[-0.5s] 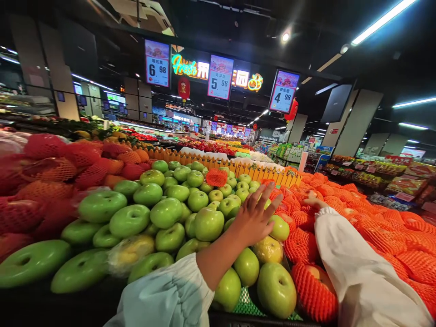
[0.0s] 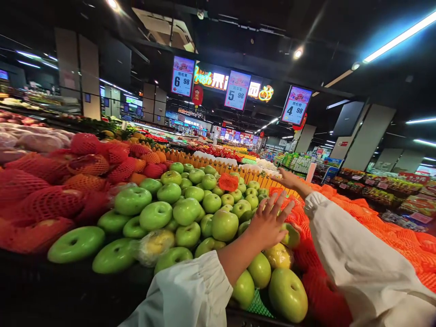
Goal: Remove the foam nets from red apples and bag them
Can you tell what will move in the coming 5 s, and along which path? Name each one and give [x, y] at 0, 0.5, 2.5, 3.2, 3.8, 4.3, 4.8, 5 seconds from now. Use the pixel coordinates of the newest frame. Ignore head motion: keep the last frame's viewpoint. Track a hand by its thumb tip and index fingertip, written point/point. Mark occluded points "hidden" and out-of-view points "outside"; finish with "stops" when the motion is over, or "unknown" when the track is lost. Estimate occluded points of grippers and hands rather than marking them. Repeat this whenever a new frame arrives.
loose orange foam net: [228, 183] hidden [268, 192] [262, 194] [274, 193] [306, 208] [308, 211] [307, 216]
red apple: hidden hidden [335, 214] [303, 203] [284, 218] [296, 242] [294, 235] [294, 234]
left hand: [286, 229]/[292, 203] [281, 219]/[291, 200] [273, 220]/[280, 203] [271, 208]/[276, 199] [293, 231]/[282, 203] [290, 256]/[309, 230] [289, 247]/[303, 222] [289, 245]/[303, 221]

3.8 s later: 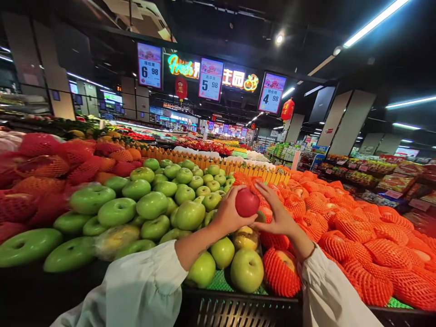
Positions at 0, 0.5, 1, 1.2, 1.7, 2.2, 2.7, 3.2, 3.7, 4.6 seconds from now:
loose orange foam net: [243, 181] [271, 192] [274, 195] [273, 200] [270, 196] [271, 199] [273, 207] [262, 213] [264, 207] [263, 211]
red apple: [247, 203] [257, 224] [255, 217] [255, 217] [257, 220] [249, 204] [254, 203] [260, 211] [263, 207] [262, 211]
left hand: [255, 215]/[246, 189] [253, 237]/[267, 211] [252, 229]/[263, 205] [252, 227]/[262, 204] [254, 228]/[266, 207] [255, 215]/[247, 190] [251, 212]/[255, 191] [239, 217]/[263, 196] [245, 214]/[265, 201] [255, 224]/[263, 201]
right hand: [252, 222]/[255, 187] [281, 198]/[278, 174] [291, 190]/[287, 192] [279, 200]/[279, 196] [279, 196]/[267, 194] [269, 209]/[265, 200] [265, 208]/[259, 196] [251, 220]/[249, 200] [255, 216]/[253, 197] [258, 225]/[254, 201]

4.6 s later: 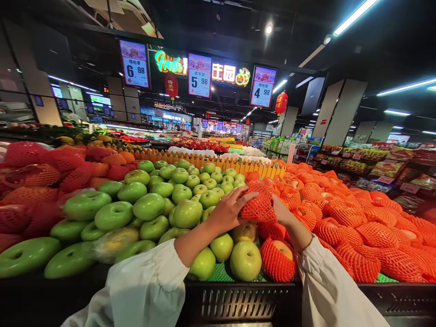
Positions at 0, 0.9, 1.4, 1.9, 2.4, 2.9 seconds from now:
loose orange foam net: [259, 204] [259, 194] hidden hidden hidden hidden
red apple: [258, 204] [259, 194] hidden hidden hidden hidden
left hand: [252, 217]/[257, 194] [250, 210]/[250, 187] [250, 209]/[251, 187] [250, 207]/[250, 186] [248, 209]/[249, 190] [240, 220]/[237, 210]
right hand: [254, 218]/[249, 195] [254, 203]/[260, 180] unknown

